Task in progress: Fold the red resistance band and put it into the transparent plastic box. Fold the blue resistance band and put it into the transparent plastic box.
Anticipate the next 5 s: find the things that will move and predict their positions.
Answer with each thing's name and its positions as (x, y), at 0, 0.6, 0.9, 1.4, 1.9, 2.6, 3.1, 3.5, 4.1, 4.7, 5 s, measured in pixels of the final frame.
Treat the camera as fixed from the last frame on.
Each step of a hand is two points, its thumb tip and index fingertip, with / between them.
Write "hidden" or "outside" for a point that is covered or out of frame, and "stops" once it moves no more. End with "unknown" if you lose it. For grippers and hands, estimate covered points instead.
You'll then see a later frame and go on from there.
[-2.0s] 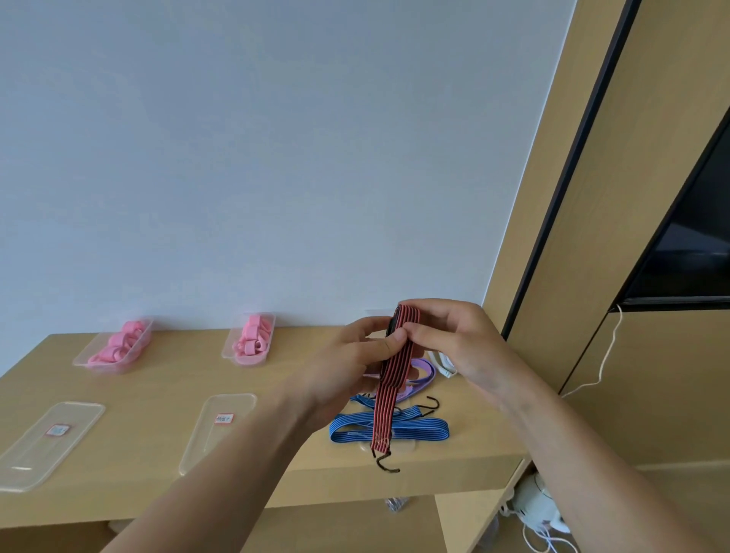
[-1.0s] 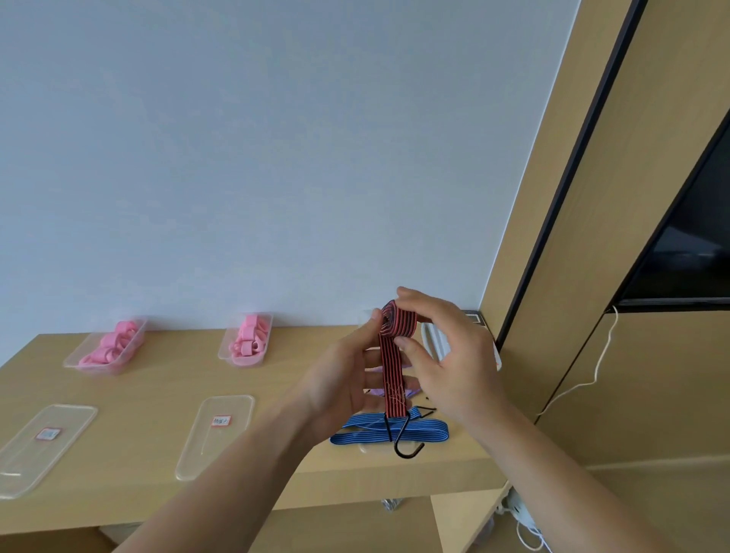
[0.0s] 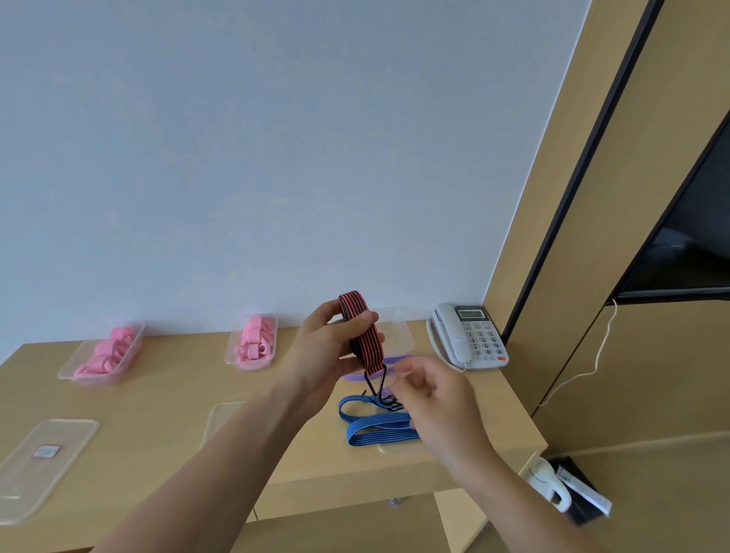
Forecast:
red striped elastic band with hooks: (363, 333) (366, 366) (373, 339) (383, 320) (380, 323) (375, 326) stops
blue striped elastic band with hooks: (380, 425) (380, 425) (380, 425) (380, 425) (380, 425) (380, 425) (380, 425) (384, 430) (381, 408) (381, 451) (366, 430)
left hand: (368, 318)/(365, 309) (368, 361)/(367, 347) (376, 334)/(374, 330) (386, 320)/(382, 320) (366, 315)/(360, 315) (365, 326)/(366, 326) (357, 372)/(357, 366) (366, 409)/(362, 402) (361, 389)/(366, 385) (370, 339)/(380, 347) (391, 370)/(395, 375)
right hand: (393, 374)/(392, 368) (383, 376)/(387, 367) (380, 340)/(387, 337) (379, 325)/(382, 319) (376, 325)/(382, 323) (372, 328)/(377, 337) (396, 350)/(396, 349) (399, 454)/(398, 415) (420, 421)/(406, 406) (390, 409)/(396, 384) (427, 326)/(421, 328)

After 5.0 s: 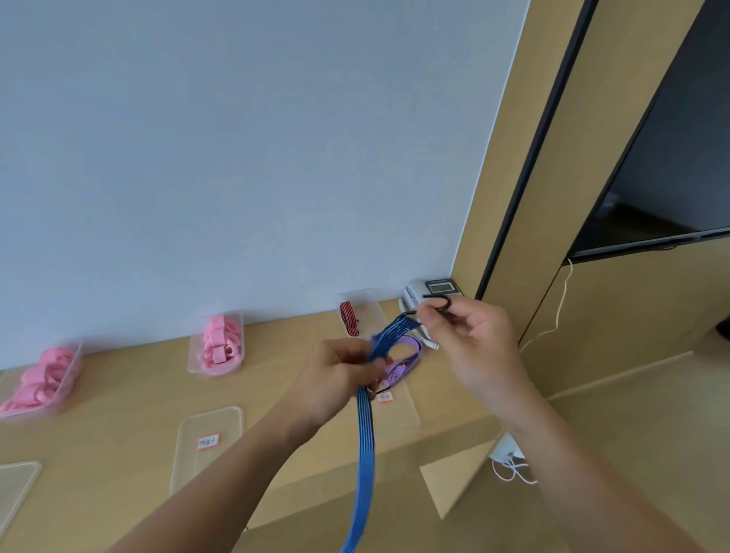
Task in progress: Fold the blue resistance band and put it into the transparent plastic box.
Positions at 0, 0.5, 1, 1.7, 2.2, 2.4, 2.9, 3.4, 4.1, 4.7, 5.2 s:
blue striped elastic band with hooks: (365, 428) (375, 394) (409, 367) (424, 366) (417, 374) (417, 376) (420, 375) (420, 372) (416, 357) (418, 355) (404, 348)
left hand: (382, 359)/(387, 364) (395, 317)/(399, 316) (390, 285)/(419, 293) (424, 324)/(428, 304) (421, 327)/(432, 339) (410, 312)/(428, 326) (414, 323)/(425, 328) (430, 320)/(436, 334) (415, 312)/(428, 327) (403, 290)/(435, 315) (399, 289)/(412, 295)
right hand: (419, 310)/(414, 313) (416, 268)/(416, 247) (418, 313)/(409, 298) (428, 301)/(431, 293) (433, 297)/(437, 284) (435, 313)/(427, 298) (436, 332)/(428, 319) (434, 329)/(437, 297) (433, 301)/(436, 270) (425, 300)/(426, 279) (412, 326)/(406, 309)

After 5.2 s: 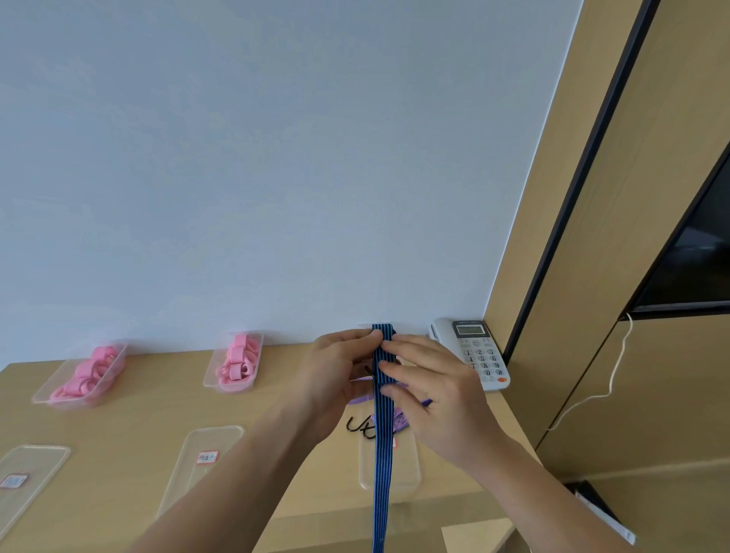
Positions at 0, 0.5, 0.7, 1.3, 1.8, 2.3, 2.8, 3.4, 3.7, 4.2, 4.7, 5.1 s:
blue striped elastic band with hooks: (383, 399) (386, 397) (389, 392) (396, 390) (383, 395) (384, 390) (388, 379) (380, 389) (377, 386) (373, 391) (388, 396) (397, 384)
left hand: (381, 336)/(396, 343) (386, 342)/(393, 342) (389, 334)/(406, 351) (394, 339)/(410, 373) (379, 339)/(394, 350) (380, 347)/(396, 351) (386, 331)/(404, 352) (379, 328)/(401, 355) (372, 325)/(391, 350) (370, 338)/(394, 348) (391, 355)/(393, 354) (388, 347)/(410, 380)
right hand: (389, 377)/(383, 359) (386, 355)/(385, 329) (394, 348)/(397, 325) (411, 336)/(414, 314) (394, 379)/(389, 362) (388, 362)/(383, 325) (401, 346)/(401, 315) (392, 357)/(389, 332) (381, 375)/(380, 344) (386, 372)/(380, 358) (392, 374)/(387, 339) (409, 353)/(408, 317)

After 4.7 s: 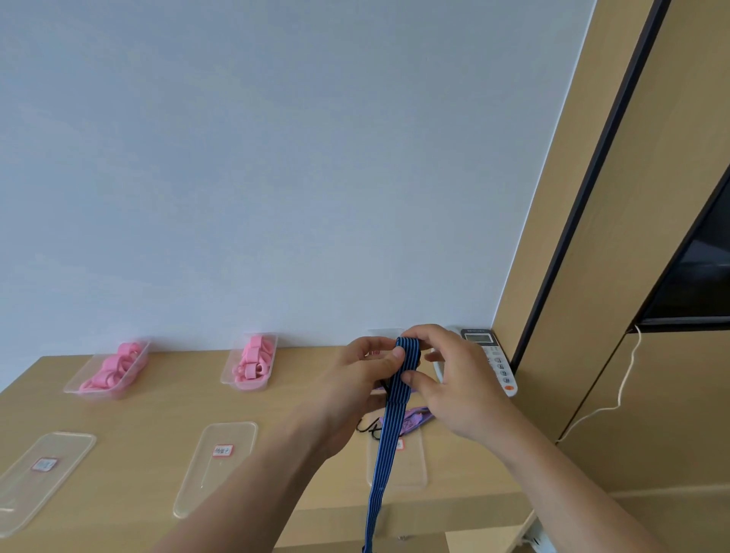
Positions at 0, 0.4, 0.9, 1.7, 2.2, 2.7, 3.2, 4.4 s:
blue striped elastic band with hooks: (398, 390) (407, 378) (403, 392) (398, 396) (413, 394) (420, 377) (417, 376) (379, 373)
left hand: (402, 351)/(404, 351) (399, 343)/(419, 376) (394, 325)/(416, 354) (402, 373)/(396, 344) (413, 350)/(437, 385) (428, 312)/(456, 350) (412, 307)/(454, 351) (381, 326)/(399, 342)
right hand: (402, 370)/(398, 337) (419, 350)/(418, 316) (409, 364)/(414, 342) (404, 393)/(399, 348) (418, 380)/(423, 337) (427, 364)/(434, 320) (422, 364)/(429, 320) (390, 375)/(384, 362)

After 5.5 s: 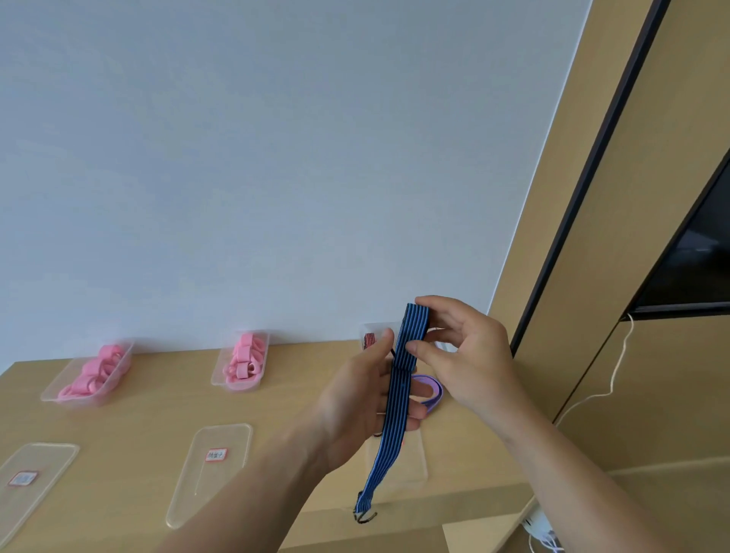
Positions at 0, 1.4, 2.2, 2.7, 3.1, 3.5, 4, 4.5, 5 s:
blue striped elastic band with hooks: (403, 365) (391, 389) (410, 373) (389, 370) (389, 380) (398, 388) (410, 376) (415, 363) (404, 375)
left hand: (393, 331)/(423, 374) (399, 356)/(414, 360) (405, 333)/(433, 375) (376, 311)/(408, 345) (399, 346)/(413, 353) (411, 350)/(427, 359) (398, 349)/(429, 389) (398, 346)/(428, 385) (393, 339)/(421, 374)
right hand: (411, 343)/(414, 303) (396, 374)/(386, 328) (425, 347)/(428, 308) (399, 379)/(396, 375) (401, 370)/(402, 329) (403, 391)/(399, 334) (416, 365)/(421, 313) (425, 356)/(438, 306) (413, 371)/(423, 350)

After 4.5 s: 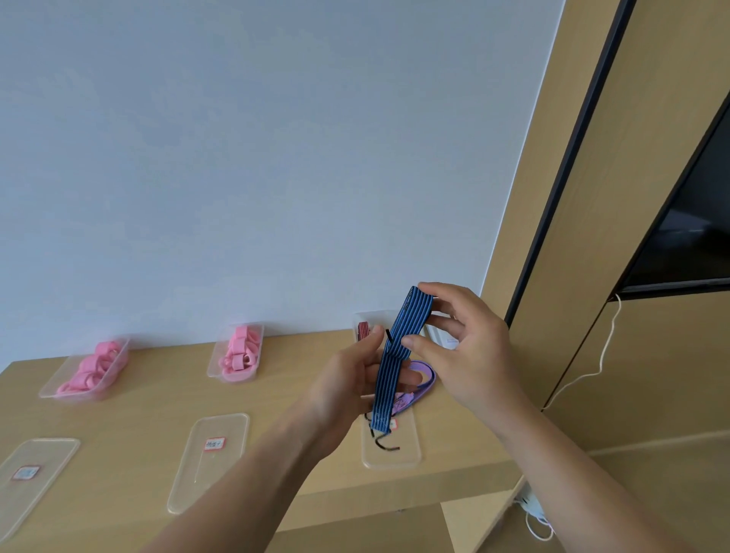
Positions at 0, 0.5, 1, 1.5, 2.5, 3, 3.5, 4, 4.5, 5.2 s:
blue striped elastic band with hooks: (398, 344) (388, 356) (373, 340) (345, 337) (310, 362) (360, 334) (375, 325) (377, 323) (378, 325) (379, 331)
left hand: (381, 329)/(413, 365) (377, 322)/(406, 356) (370, 304)/(388, 318) (348, 313)/(347, 304) (312, 343)/(317, 335) (366, 321)/(367, 318) (362, 321)/(357, 323) (361, 338)/(357, 325) (360, 348)/(371, 329) (365, 352)/(371, 336)
right hand: (408, 337)/(418, 288) (397, 352)/(405, 331) (377, 363)/(392, 376) (356, 395)/(359, 373) (325, 359)/(318, 341) (352, 330)/(356, 318) (369, 327)/(379, 319) (377, 327)/(383, 318) (378, 339)/(379, 329) (385, 337)/(388, 326)

